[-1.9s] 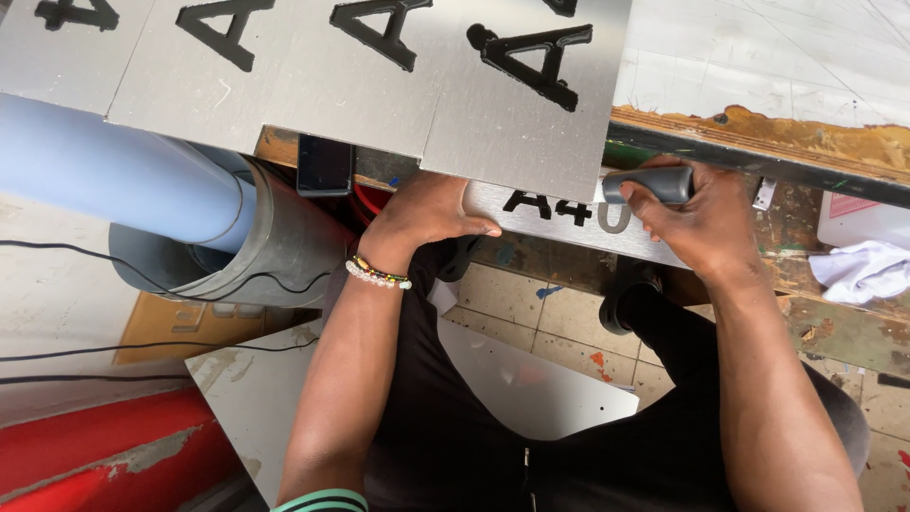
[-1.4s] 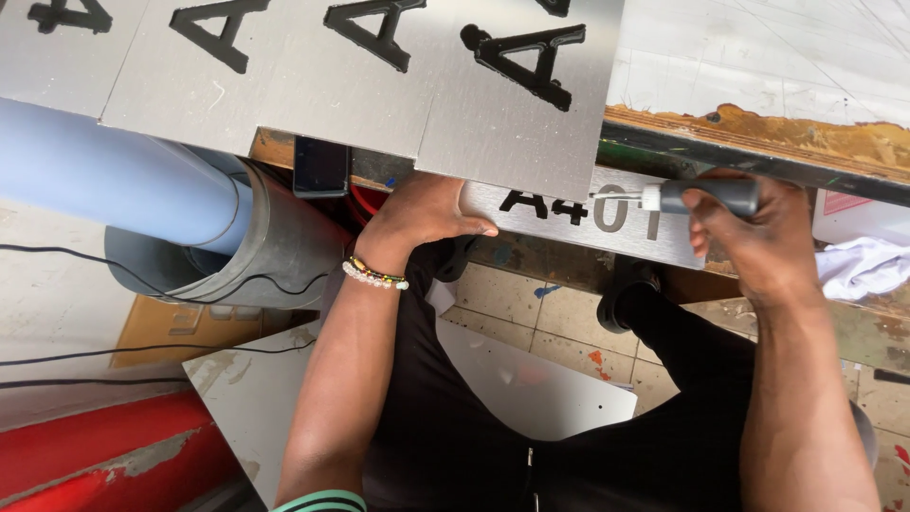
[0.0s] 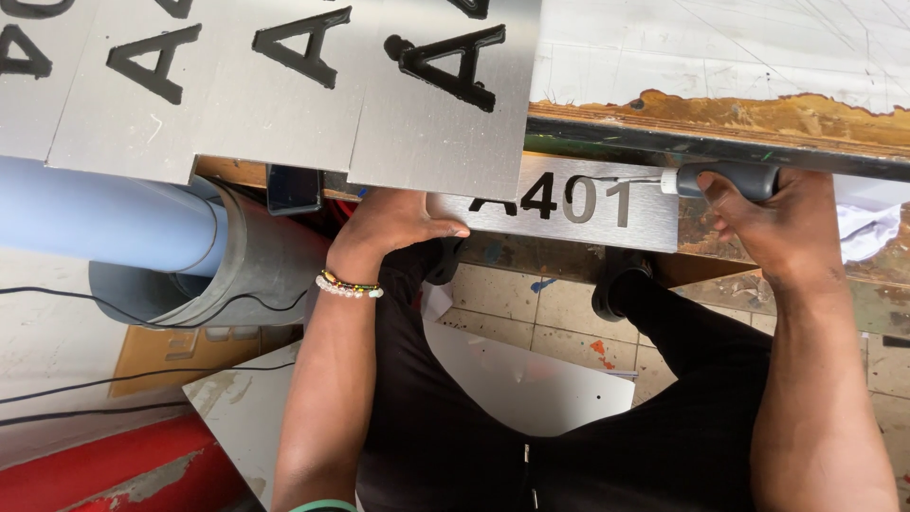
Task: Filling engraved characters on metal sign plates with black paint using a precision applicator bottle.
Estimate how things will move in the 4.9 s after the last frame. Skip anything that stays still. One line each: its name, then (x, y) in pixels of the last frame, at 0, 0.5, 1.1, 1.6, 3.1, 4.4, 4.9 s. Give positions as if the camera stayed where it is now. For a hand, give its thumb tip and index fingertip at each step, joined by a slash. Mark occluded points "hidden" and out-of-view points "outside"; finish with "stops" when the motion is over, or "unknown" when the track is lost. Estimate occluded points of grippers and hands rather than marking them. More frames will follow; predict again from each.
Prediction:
black paint applicator bottle: (715, 181) (726, 195) (724, 213) (696, 211) (755, 191) (763, 187) (763, 194)
left hand: (473, 235)/(436, 242) (474, 235)/(429, 240) (469, 237)/(450, 239) (472, 237)/(441, 244) (473, 231)/(438, 249) (474, 234)/(454, 244) (475, 232)/(421, 243)
right hand: (703, 176)/(711, 210) (712, 193)/(730, 182) (710, 215)/(722, 199) (682, 219)/(695, 206) (743, 187)/(750, 208) (747, 183)/(777, 224) (749, 194)/(756, 182)

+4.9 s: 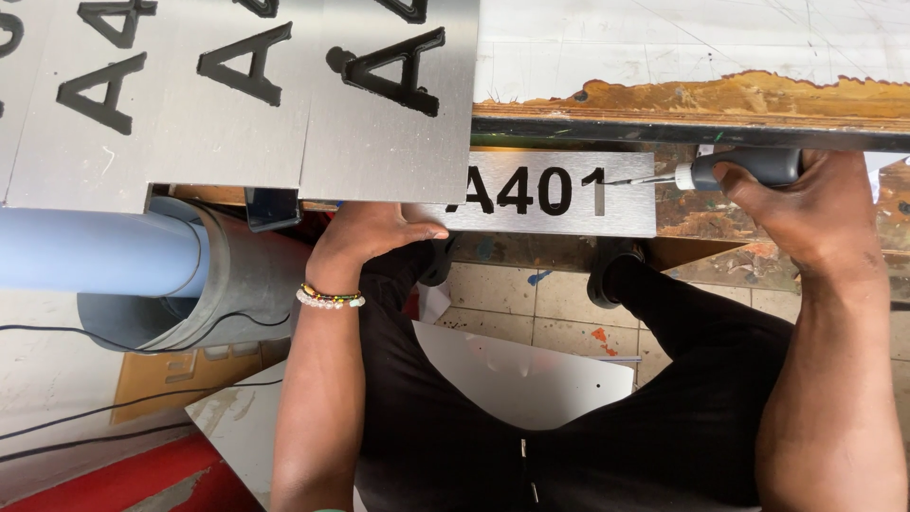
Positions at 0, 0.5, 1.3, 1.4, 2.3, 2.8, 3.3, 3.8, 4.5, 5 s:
black paint applicator bottle: (735, 171) (739, 185) (742, 182) (746, 176) (715, 166) (676, 159) (689, 157) (734, 196) (702, 184) (705, 193)
left hand: (453, 231)/(399, 247) (451, 232)/(432, 247) (452, 231)/(435, 246) (451, 231)/(430, 250) (450, 232)/(432, 248) (459, 239)/(431, 251) (465, 238)/(451, 246) (463, 242)/(408, 220) (438, 249)/(393, 183) (435, 257)/(389, 214)
right hand: (721, 171)/(727, 159) (728, 192)/(730, 179) (729, 185)/(734, 169) (731, 181)/(737, 161) (702, 172)/(710, 169) (658, 162)/(675, 188) (673, 152)/(688, 190) (715, 215)/(730, 181) (690, 202)/(729, 185) (640, 258)/(655, 227)

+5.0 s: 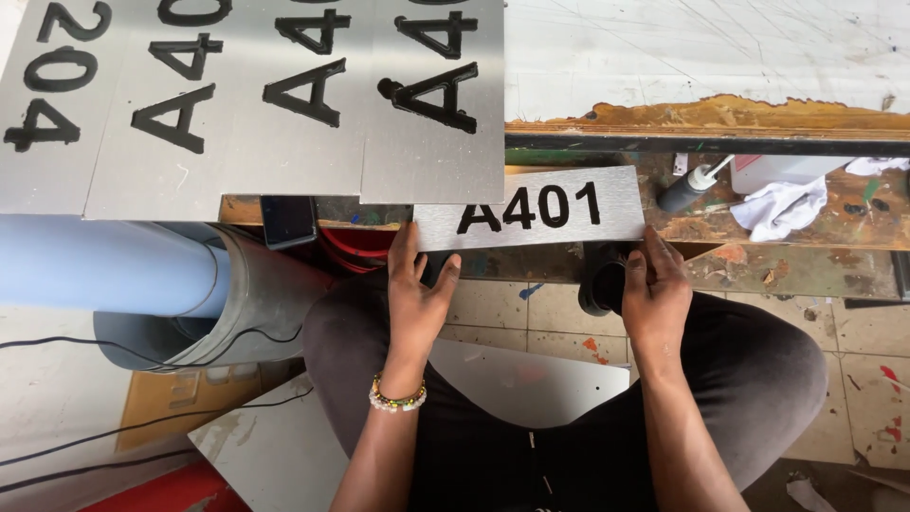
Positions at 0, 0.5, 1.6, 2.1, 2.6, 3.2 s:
metal sign plate A401: (529, 208) (536, 241) (565, 380) (564, 223) (573, 104) (570, 75)
left hand: (459, 260)/(412, 224) (425, 283)/(417, 274) outside/(485, 460) (633, 437)/(519, 474) (647, 258)/(639, 287) (426, 204)/(458, 221)
right hand: (638, 256)/(649, 229) (664, 251)/(660, 247) (771, 201)/(768, 171) (686, 248)/(666, 200) (650, 285)/(674, 203) (638, 205)/(662, 149)

